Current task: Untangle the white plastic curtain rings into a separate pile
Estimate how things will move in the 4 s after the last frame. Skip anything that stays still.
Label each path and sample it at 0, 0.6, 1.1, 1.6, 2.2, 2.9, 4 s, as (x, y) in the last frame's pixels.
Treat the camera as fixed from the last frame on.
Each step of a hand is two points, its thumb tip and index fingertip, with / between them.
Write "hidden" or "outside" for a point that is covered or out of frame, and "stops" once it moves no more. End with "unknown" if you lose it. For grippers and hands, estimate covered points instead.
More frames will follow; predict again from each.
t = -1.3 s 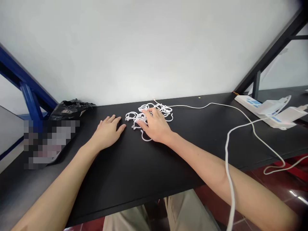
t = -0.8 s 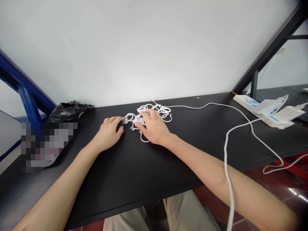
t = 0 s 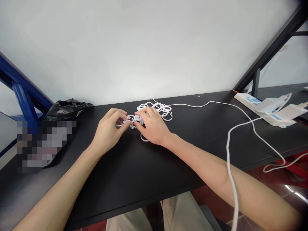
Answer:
white plastic curtain ring: (123, 121) (127, 121) (129, 121) (129, 122) (129, 122) (107, 120) (99, 124)
left hand: (130, 121)/(127, 122) (134, 124)/(131, 112) (136, 126)/(133, 115) (136, 126)/(134, 116) (134, 125)/(135, 117) (115, 120)/(110, 111) (131, 119)/(130, 114)
right hand: (135, 122)/(135, 113) (136, 120)/(131, 119) (136, 118)/(133, 120) (138, 117)/(134, 121) (139, 117)/(134, 121) (136, 129)/(137, 126) (133, 122)/(134, 124)

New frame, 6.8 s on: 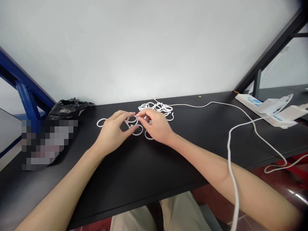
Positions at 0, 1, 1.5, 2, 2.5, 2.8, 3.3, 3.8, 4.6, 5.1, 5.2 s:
white plastic curtain ring: (132, 120) (101, 126) (101, 126) (101, 126) (101, 126) hidden hidden hidden hidden hidden hidden
white plastic curtain ring: (137, 130) (134, 112) (130, 116) (132, 121) (133, 123) (121, 114) (108, 120) (100, 121) hidden hidden hidden
white plastic curtain ring: (150, 134) (150, 134) (150, 134) (150, 134) (150, 134) (150, 134) (144, 131) (142, 129) (136, 123) (131, 120) (131, 120)
left hand: (138, 125)/(136, 115) (128, 114)/(132, 110) (133, 121)/(131, 111) (135, 125)/(137, 115) (135, 126)/(138, 116) (123, 118)/(125, 107) (112, 122)/(109, 118) (130, 121)/(131, 107) (140, 129)/(140, 118) (134, 124)/(136, 114) (135, 125)/(137, 113)
right hand: (139, 118)/(137, 118) (138, 117)/(136, 118) (136, 121)/(135, 116) (137, 118)/(135, 117) (136, 118)/(138, 121) (138, 117)/(140, 116) (140, 132)/(143, 133) (134, 123)/(135, 125) (139, 115)/(138, 117) stops

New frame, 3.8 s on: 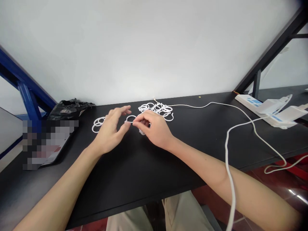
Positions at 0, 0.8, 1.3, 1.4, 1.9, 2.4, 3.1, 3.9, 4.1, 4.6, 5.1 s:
white plastic curtain ring: (142, 129) (136, 123) (131, 120) (131, 120) (131, 121) (107, 118) (103, 116) (103, 116) hidden hidden hidden
white plastic curtain ring: hidden (143, 129) (143, 129) (143, 129) (143, 129) (141, 131) (135, 122) (132, 123) (122, 116) (105, 114) (105, 114)
white plastic curtain ring: (131, 119) (131, 119) (131, 119) (131, 119) (131, 119) (131, 119) (131, 119) (131, 119) (131, 119) (131, 119) (135, 125)
left hand: (130, 121)/(131, 107) (140, 129)/(140, 118) (134, 124)/(136, 114) (135, 125)/(137, 114) (134, 125)/(137, 117) (113, 117)/(107, 108) (139, 128)/(140, 116) (139, 127)/(138, 116) (130, 121)/(130, 110) (124, 124)/(131, 118) (133, 127)/(134, 128)
right hand: (134, 123)/(135, 125) (139, 115)/(138, 117) (139, 116)/(137, 115) (139, 116)/(138, 116) (138, 116)/(138, 115) (140, 134)/(135, 132) (137, 118)/(135, 118) (140, 117)/(136, 118) (139, 119)/(136, 114) (138, 125)/(135, 123) (138, 127)/(134, 124)

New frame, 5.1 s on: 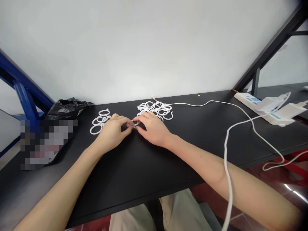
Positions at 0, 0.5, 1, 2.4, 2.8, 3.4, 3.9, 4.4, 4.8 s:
white plastic curtain ring: (134, 124) (132, 119) (134, 117) (110, 119) hidden hidden hidden hidden hidden
white plastic curtain ring: hidden hidden hidden (143, 116) (136, 111) (129, 115) (131, 118) (131, 120) (108, 113)
left hand: (132, 126)/(133, 127) (129, 119)/(131, 116) (131, 121)/(131, 122) (117, 119)/(112, 113) (131, 120)/(130, 113) (134, 121)/(128, 113) (133, 123)/(133, 111) (133, 124)/(134, 114) (115, 116)/(107, 107)
right hand: (137, 126)/(133, 123) (137, 122)/(134, 123) (140, 120)/(135, 115) (145, 120)/(144, 116) (141, 117)/(139, 117) (138, 120)/(135, 109) (139, 118)/(135, 117) (138, 118)/(134, 121) (138, 125)/(137, 124)

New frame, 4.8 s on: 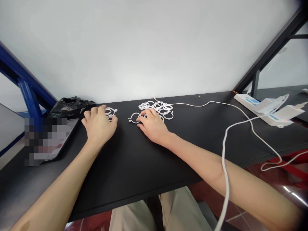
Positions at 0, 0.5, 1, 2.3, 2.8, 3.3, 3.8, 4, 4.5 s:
white plastic curtain ring: (135, 117) (132, 111) (132, 112) (131, 118) hidden hidden hidden hidden hidden
white plastic curtain ring: hidden hidden hidden hidden hidden (149, 117) (134, 116) (135, 117) (136, 124)
left hand: (117, 115)/(109, 106) (132, 119)/(131, 110) (136, 118)/(135, 111) (134, 121)/(132, 112) (129, 120)/(129, 116) (133, 123)/(135, 117) (135, 123)/(134, 109) (137, 124)/(136, 110) (142, 128)/(141, 119)
right hand: (139, 124)/(138, 123) (138, 116)/(136, 117) (135, 119)/(135, 122) (141, 116)/(138, 110) (148, 118)/(145, 116) (148, 118)/(148, 114) (140, 117)/(136, 115) (139, 115)/(137, 111) (139, 115)/(139, 119)

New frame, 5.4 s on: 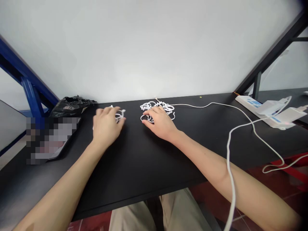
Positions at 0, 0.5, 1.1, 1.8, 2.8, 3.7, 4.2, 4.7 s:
white plastic curtain ring: (145, 118) (138, 113) (135, 119) (139, 124) hidden hidden hidden hidden
white plastic curtain ring: hidden hidden hidden hidden (137, 117) (139, 122) (138, 122) (119, 116)
left hand: (127, 117)/(122, 109) (137, 119)/(136, 115) (140, 124)/(138, 113) (142, 129)/(142, 118) (141, 124)/(140, 118) (142, 128)/(141, 117) (142, 126)/(140, 117) (130, 117)/(129, 112)
right hand: (144, 121)/(143, 115) (142, 119)/(139, 118) (142, 118)/(139, 112) (140, 117)/(141, 121) (139, 120)/(139, 123) (140, 116)/(140, 119) (142, 113)/(142, 113) (145, 120)/(146, 122)

